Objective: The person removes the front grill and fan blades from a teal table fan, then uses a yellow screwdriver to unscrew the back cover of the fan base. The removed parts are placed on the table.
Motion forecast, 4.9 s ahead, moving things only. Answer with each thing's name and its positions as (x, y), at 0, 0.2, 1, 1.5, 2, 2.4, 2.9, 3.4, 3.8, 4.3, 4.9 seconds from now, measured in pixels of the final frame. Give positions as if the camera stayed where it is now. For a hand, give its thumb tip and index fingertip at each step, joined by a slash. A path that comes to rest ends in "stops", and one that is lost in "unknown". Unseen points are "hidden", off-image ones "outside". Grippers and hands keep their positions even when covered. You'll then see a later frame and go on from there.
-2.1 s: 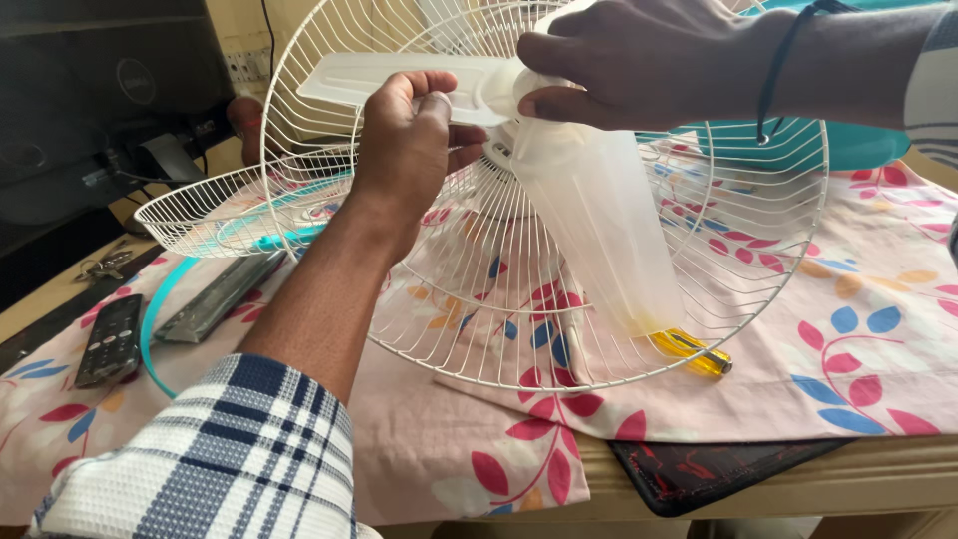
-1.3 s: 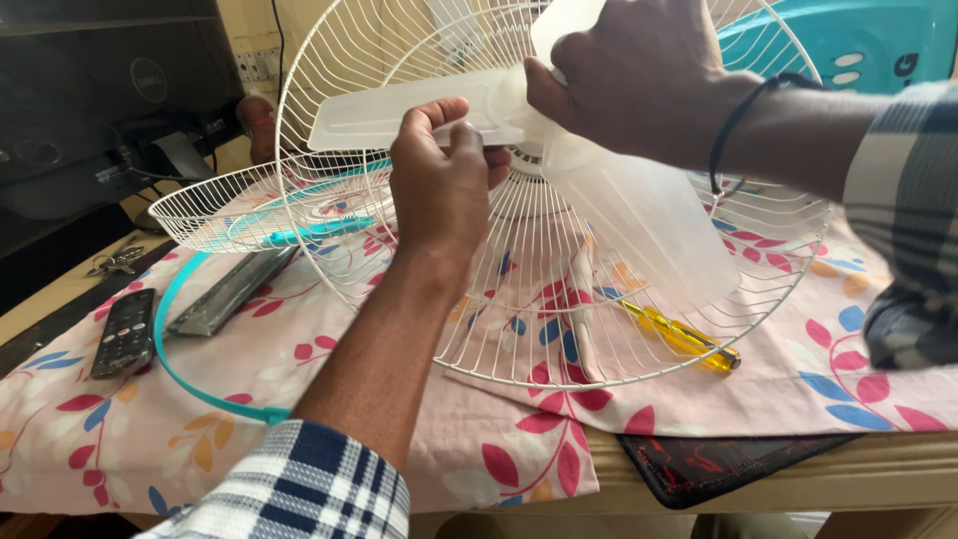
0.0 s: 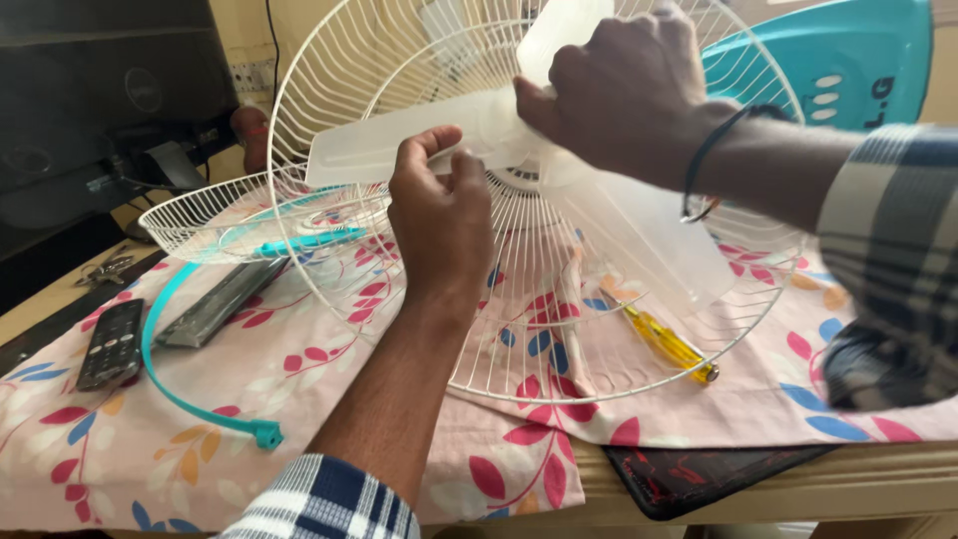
left hand: (463, 152)/(453, 134) (459, 156)/(451, 137) (450, 137)/(374, 107) (453, 144)/(399, 113) (465, 157)/(442, 143) (460, 157)/(438, 143) (460, 158)/(437, 144) (447, 153)/(427, 136) stops
right hand: (522, 92)/(590, 111) (511, 93)/(578, 116) (538, 135)/(550, 88) (520, 121)/(560, 101) (534, 100)/(604, 111) (555, 130)/(526, 106) (514, 108)/(567, 101) (563, 129)/(520, 114) (533, 124)/(566, 104) (539, 124)/(520, 105) (554, 137)/(508, 118)

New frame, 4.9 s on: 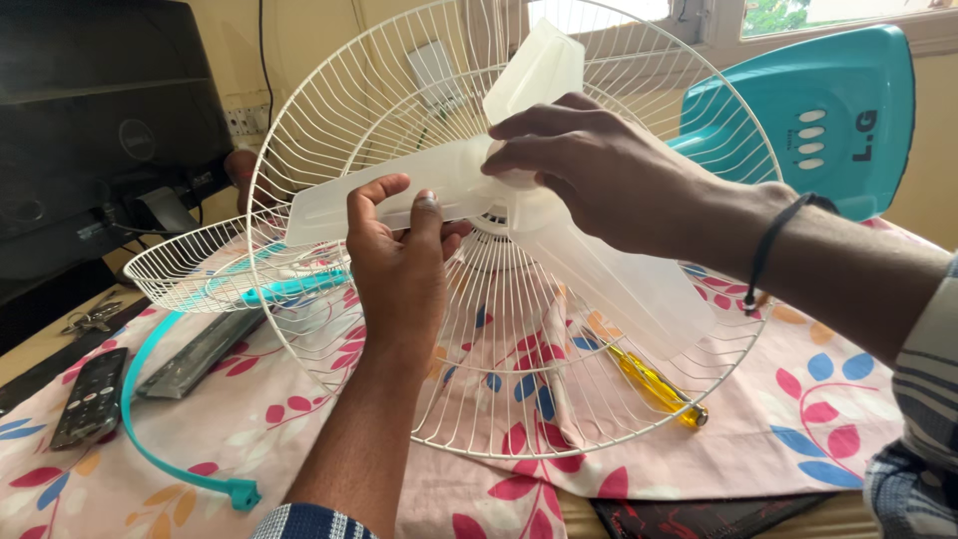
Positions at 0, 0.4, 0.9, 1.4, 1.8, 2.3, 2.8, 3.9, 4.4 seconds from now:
right hand: (529, 180)/(483, 165) (519, 170)/(532, 131) (536, 173)/(490, 159) (500, 168)/(551, 146) (532, 170)/(486, 149) (486, 158)/(536, 139) (530, 173)/(486, 155) (508, 162)/(504, 138) (532, 176)/(489, 135)

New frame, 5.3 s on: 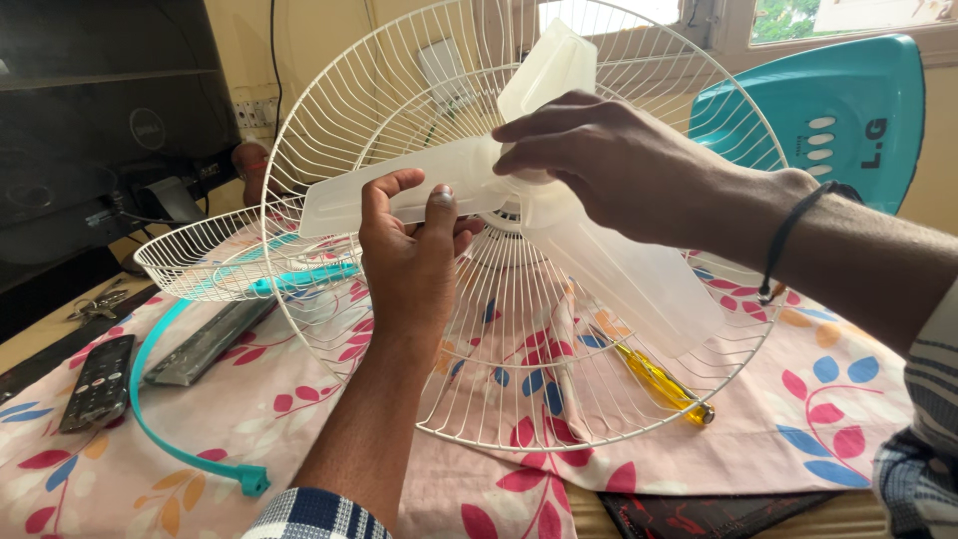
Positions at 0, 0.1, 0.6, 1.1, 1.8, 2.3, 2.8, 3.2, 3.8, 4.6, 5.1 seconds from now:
white round blade cap nut: (528, 166) (527, 164) (533, 158) (530, 157) (537, 150) (594, 112) (577, 186) (545, 221) (686, 214) (724, 264) (736, 269)
left hand: (443, 193)/(423, 177) (444, 193)/(424, 177) (446, 194)/(426, 178) (445, 195)/(425, 179) (445, 194)/(425, 180) (439, 188)/(420, 176) (434, 207)/(390, 194) (511, 220)/(526, 236) (575, 263)/(569, 268) (569, 256)/(573, 246) (557, 249)/(556, 240)
right hand: (539, 178)/(494, 166) (545, 170)/(494, 152) (518, 158)/(561, 125) (545, 164)/(511, 145) (533, 175)/(552, 98) (584, 138)/(622, 84) (574, 213)/(597, 179) (551, 257)/(567, 209) (686, 249)/(712, 227) (719, 280)/(736, 257) (722, 292)/(736, 258)

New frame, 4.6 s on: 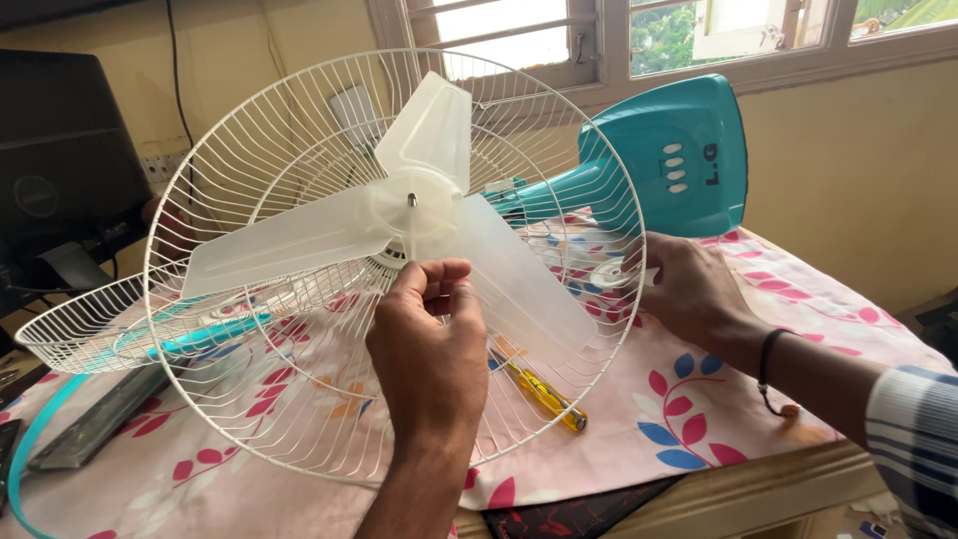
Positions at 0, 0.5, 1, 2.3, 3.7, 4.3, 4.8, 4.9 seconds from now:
translucent three-blade fan propeller: (412, 204) (412, 204) (412, 204) (418, 199) (428, 196) stops
left hand: (458, 281)/(464, 272) (448, 276)/(449, 268) (435, 265)/(432, 250) (343, 236)/(372, 233) (343, 232)/(373, 217) (420, 250)/(383, 218) (420, 250)/(412, 234) (413, 243)/(417, 225)
right hand: (615, 289)/(629, 266) (619, 299)/(631, 268) (645, 217)/(654, 201) (449, 172)/(475, 205) (451, 183)/(454, 214) stops

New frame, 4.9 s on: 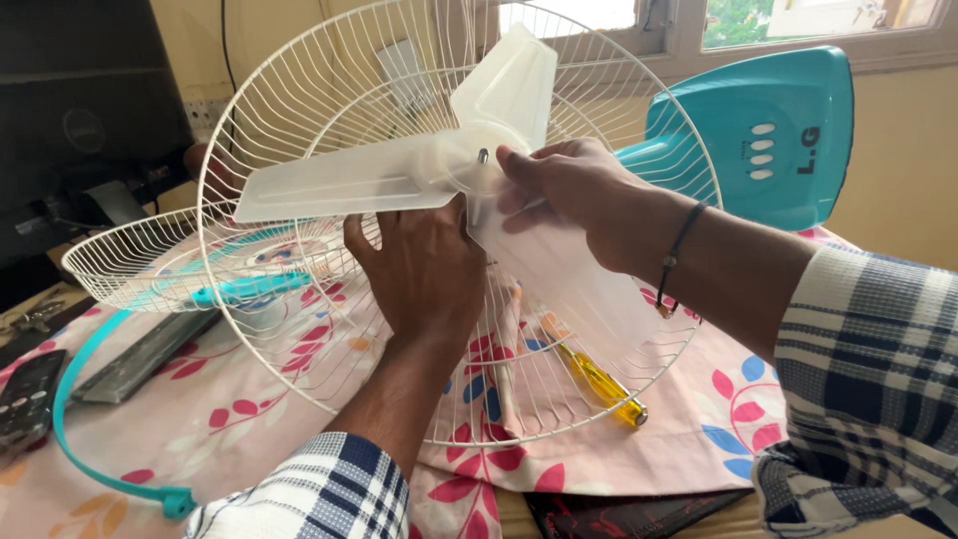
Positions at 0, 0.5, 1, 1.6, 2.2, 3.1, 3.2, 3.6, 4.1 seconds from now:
translucent three-blade fan propeller: (481, 162) (485, 159) (486, 161) (481, 162) (481, 158) (489, 145) (489, 144) (519, 135) (755, 138)
left hand: (458, 215)/(462, 197) (457, 208)/(456, 194) (467, 198)/(445, 163) (465, 204)/(460, 193) (448, 199)/(448, 176) (472, 206)/(437, 156) (483, 198)/(441, 161) (476, 206)/(455, 189) (487, 190)/(464, 180)
right hand: (499, 151)/(501, 190) (505, 145)/(507, 191) (514, 149)/(507, 194) (512, 148)/(513, 197) (511, 148)/(505, 187) (530, 133)/(520, 174) (527, 141)/(510, 175) (576, 140)/(558, 158) (846, 158)/(836, 161)

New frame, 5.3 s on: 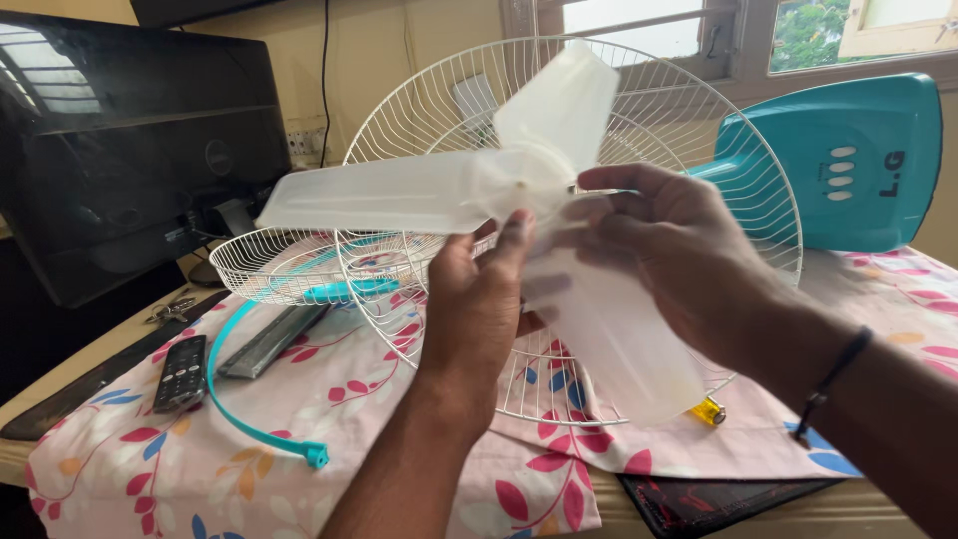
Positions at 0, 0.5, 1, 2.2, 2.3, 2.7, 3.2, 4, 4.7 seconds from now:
translucent three-blade fan propeller: (521, 189) (325, 271) (114, 402) (330, 243) (334, 238) (367, 256) stops
left hand: (521, 213)/(524, 224) (330, 286)/(344, 276) (161, 401)/(202, 378) (364, 253)/(336, 251) (372, 253)/(338, 260) (320, 254)/(309, 248) (392, 281)/(426, 286) (435, 279)/(467, 293) (382, 260)/(423, 265)
right hand: (593, 219)/(578, 183) (504, 291)/(489, 272) (446, 447)/(429, 337) (479, 390)/(444, 346) (479, 390)/(444, 348) (472, 381)/(447, 343) (471, 364)/(450, 327) (494, 373)/(484, 344) (754, 249)/(751, 277)

